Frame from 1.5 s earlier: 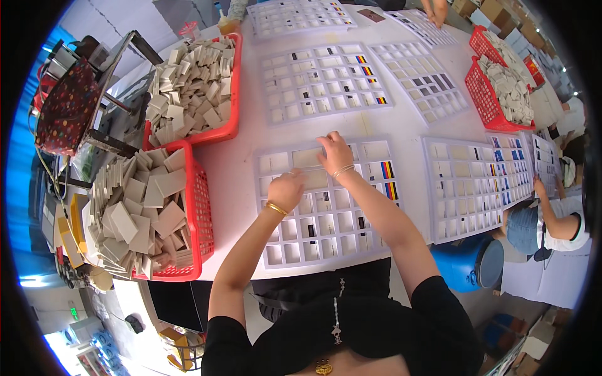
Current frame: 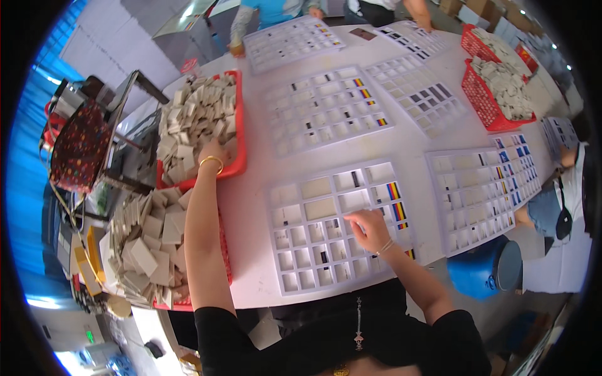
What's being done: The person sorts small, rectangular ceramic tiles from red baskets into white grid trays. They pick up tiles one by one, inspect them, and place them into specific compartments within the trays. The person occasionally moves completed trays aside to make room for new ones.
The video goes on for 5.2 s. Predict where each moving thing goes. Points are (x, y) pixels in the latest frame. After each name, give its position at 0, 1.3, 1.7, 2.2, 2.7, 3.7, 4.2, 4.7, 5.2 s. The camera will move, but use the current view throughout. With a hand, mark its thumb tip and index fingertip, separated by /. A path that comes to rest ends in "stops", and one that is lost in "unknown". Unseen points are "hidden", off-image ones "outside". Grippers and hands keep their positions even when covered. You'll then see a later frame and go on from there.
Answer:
handful of small beige tiles: hidden (301, 208) (331, 291) (325, 291) (310, 280) (308, 272) stops
small beige ceramic tile: hidden hidden hidden (354, 221) (318, 230) (319, 236) stops
left hand: (226, 150)/(217, 139) (312, 216)/(319, 200) (346, 278)/(352, 280) (324, 269)/(338, 263) (308, 267)/(309, 259) (295, 253)/(305, 254) (303, 258)/(306, 252) (300, 257)/(303, 253) (302, 257)/(306, 248)
right hand: (353, 223)/(347, 219) (348, 223)/(344, 208) (341, 273)/(334, 269) (361, 220)/(361, 211) (321, 227)/(319, 222) (338, 226)/(337, 219) (340, 231)/(335, 224) (339, 236)/(333, 224) (346, 239)/(340, 230)

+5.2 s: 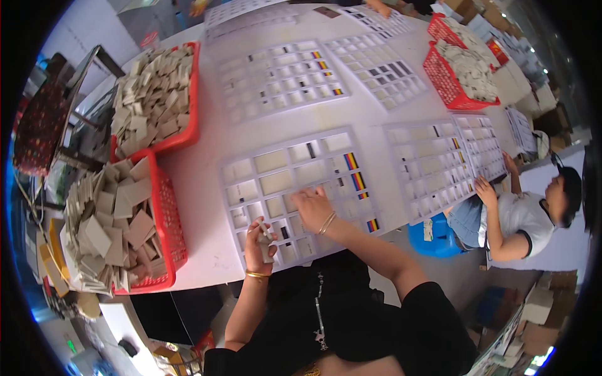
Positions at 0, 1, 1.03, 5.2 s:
handful of small beige tiles: (264, 244) (263, 230) (263, 229) hidden
small beige ceramic tile: hidden (291, 215) (291, 218) (313, 228)
left hand: (257, 227)/(261, 217) (265, 230)/(257, 220) (262, 228)/(254, 217) outside
right hand: (302, 208)/(296, 198) (303, 206)/(302, 202) (303, 207)/(301, 202) (380, 213)/(384, 208)

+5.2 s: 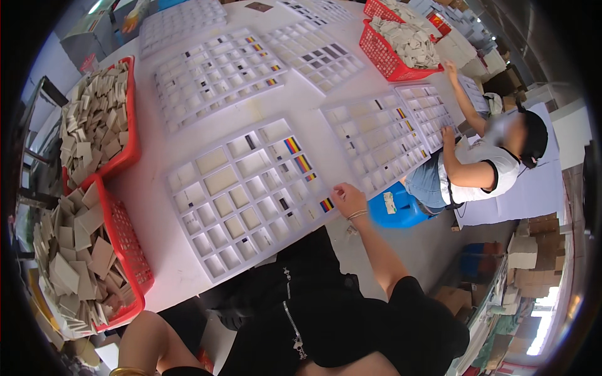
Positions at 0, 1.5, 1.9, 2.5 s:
white grid tray: (246, 195) (302, 161) (376, 143) (375, 133)
small beige ceramic tile: (224, 204) (276, 175) hidden hidden
small beige ceramic tile: (240, 196) (295, 164) hidden hidden
small beige ceramic tile: (250, 217) (309, 186) hidden hidden
right hand: (333, 195)/(337, 189) (339, 159)/(337, 154) (405, 137)/(400, 120) (310, 139)/(307, 129)

